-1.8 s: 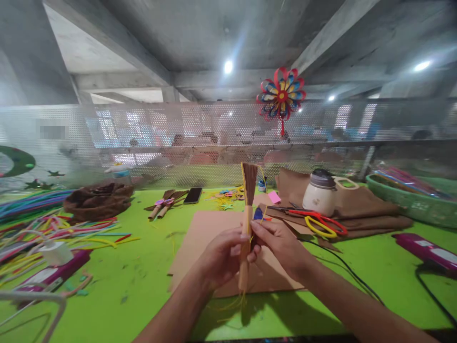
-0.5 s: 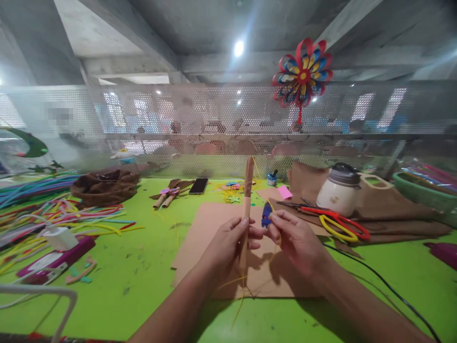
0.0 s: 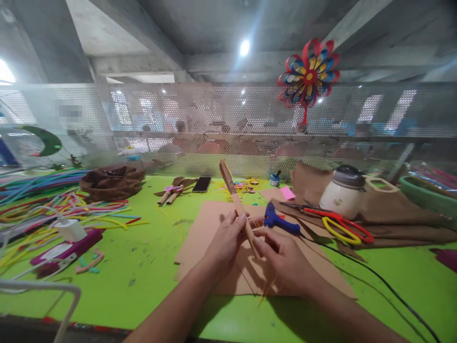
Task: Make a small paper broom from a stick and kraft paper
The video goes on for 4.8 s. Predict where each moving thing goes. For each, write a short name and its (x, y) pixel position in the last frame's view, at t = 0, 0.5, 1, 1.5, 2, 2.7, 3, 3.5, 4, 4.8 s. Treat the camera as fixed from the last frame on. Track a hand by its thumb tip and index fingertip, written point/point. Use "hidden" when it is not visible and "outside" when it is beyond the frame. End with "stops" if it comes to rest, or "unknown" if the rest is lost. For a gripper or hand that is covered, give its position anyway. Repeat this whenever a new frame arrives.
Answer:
small paper broom with yellow string: (240, 210) (237, 214) (241, 215) (237, 212) (237, 211) (236, 211) (235, 210) (233, 209) (235, 211) (245, 195)
left hand: (248, 214)/(249, 217) (248, 215)/(249, 217) (246, 215)/(250, 220) (242, 214)/(246, 216) (237, 213)/(240, 213) (235, 211)/(238, 212) (237, 212)/(240, 212) (236, 212)/(240, 212) (236, 212)/(239, 213) (251, 205)/(250, 208)
right hand: (255, 239)/(250, 242) (254, 240)/(251, 254) (256, 239)/(250, 249) (260, 237)/(259, 248) (270, 242)/(266, 245) (260, 252)/(256, 252) (265, 254)/(262, 256) (271, 256)/(266, 259) (274, 269)/(266, 277) (248, 242)/(250, 214)

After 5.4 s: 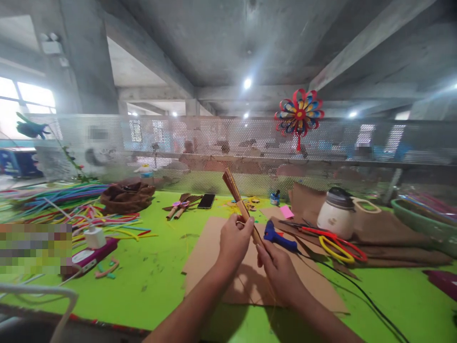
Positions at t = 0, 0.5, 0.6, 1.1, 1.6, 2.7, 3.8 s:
small paper broom with yellow string: (245, 212) (255, 227) (256, 227) (252, 239) (250, 257) (235, 276) (228, 269)
small kraft paper piece: (251, 280) (251, 280) (251, 280) (251, 280) (251, 280) (251, 280) (236, 269)
left hand: (254, 219)/(249, 225) (225, 212)/(226, 213) (225, 207)/(226, 207) (249, 242)/(257, 219) (247, 261)/(247, 260) (240, 276)/(236, 281) (235, 270)/(231, 278)
right hand: (256, 246)/(256, 259) (277, 249)/(270, 262) (278, 250)/(271, 263) (282, 266)/(277, 279) (285, 275)/(280, 291) (274, 285)/(275, 286) (248, 293)/(249, 301)

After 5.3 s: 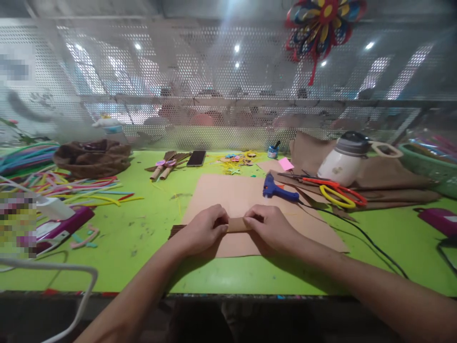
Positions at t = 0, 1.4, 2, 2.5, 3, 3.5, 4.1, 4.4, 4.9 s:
small paper broom with yellow string: (223, 227) (224, 229) (225, 229) (225, 226) (228, 224) (227, 222) (228, 218) (227, 215) (229, 212)
small kraft paper piece: (237, 225) (240, 230) (241, 231) (242, 229) (242, 228) (241, 226) (241, 221) (239, 218) (240, 216)
left hand: (226, 226)/(227, 226) (235, 225)/(234, 229) (234, 226)/(234, 229) (234, 222)/(236, 220) (236, 222)/(237, 224) (235, 217)/(233, 224) (232, 218)/(233, 220) (234, 217)/(232, 218) (230, 213)/(229, 216)
right hand: (247, 220)/(245, 225) (250, 227)/(249, 231) (249, 228)/(251, 233) (249, 225)/(255, 235) (248, 220)/(246, 222) (247, 223)/(245, 225) (249, 214)/(250, 220) stops

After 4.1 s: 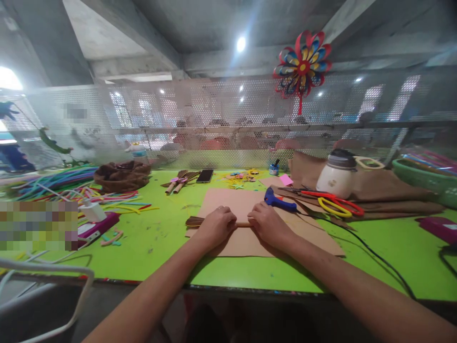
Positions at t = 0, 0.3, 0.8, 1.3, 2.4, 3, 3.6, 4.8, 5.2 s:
small paper broom with yellow string: (231, 223) (231, 221) (232, 218) (231, 213) (236, 184) (236, 180) (233, 180) (234, 177) (234, 183)
small kraft paper piece: (242, 223) (241, 221) (242, 219) (243, 214) (249, 193) (249, 187) (245, 187) (246, 188) (243, 192)
left hand: (235, 223)/(236, 225) (237, 222)/(235, 225) (233, 219)/(233, 223) (236, 216)/(236, 218) (255, 190)/(256, 193) (249, 188)/(249, 186) (245, 187)/(246, 186) (247, 186)/(249, 185) (244, 188)/(245, 190)

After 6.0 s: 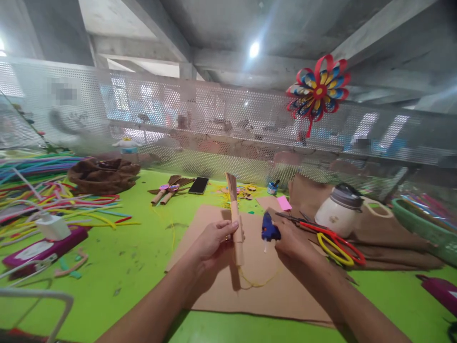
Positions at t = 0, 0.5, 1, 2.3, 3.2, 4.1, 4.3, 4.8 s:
small paper broom with yellow string: (236, 219) (237, 221) (242, 225) stops
small kraft paper piece: (239, 231) (239, 231) (243, 236) stops
blue hot glue gun: (270, 229) (292, 225) (292, 231) (291, 234) (289, 234) (288, 238) (289, 233) (289, 231)
left hand: (241, 224)/(241, 229) (242, 225)/(242, 230) (247, 231)/(248, 233) stops
right hand: (281, 240)/(272, 228) (296, 232)/(286, 239) (296, 244)/(286, 246) (296, 246)/(293, 253) (294, 248)/(291, 253) (293, 250)/(292, 261) (293, 247)/(290, 254) (293, 244)/(291, 251)

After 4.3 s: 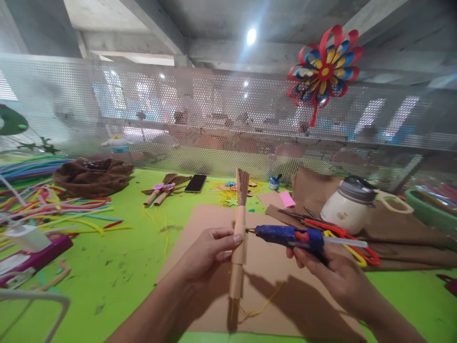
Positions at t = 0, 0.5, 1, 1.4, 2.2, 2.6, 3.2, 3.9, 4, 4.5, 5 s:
blue hot glue gun: (293, 238) (293, 237) (292, 244) (293, 252) (293, 250) (297, 261) (298, 261) (298, 259) (299, 259) (297, 245) (295, 244)
right hand: (299, 256)/(295, 261) (299, 252)/(296, 259) (299, 259)/(294, 264) (300, 266)/(298, 276) (301, 267)/(304, 281) (303, 277)/(305, 290) (304, 275)/(303, 286) (304, 276)/(301, 285) (304, 275)/(300, 281) (302, 259)/(299, 266) (302, 260)/(297, 265)

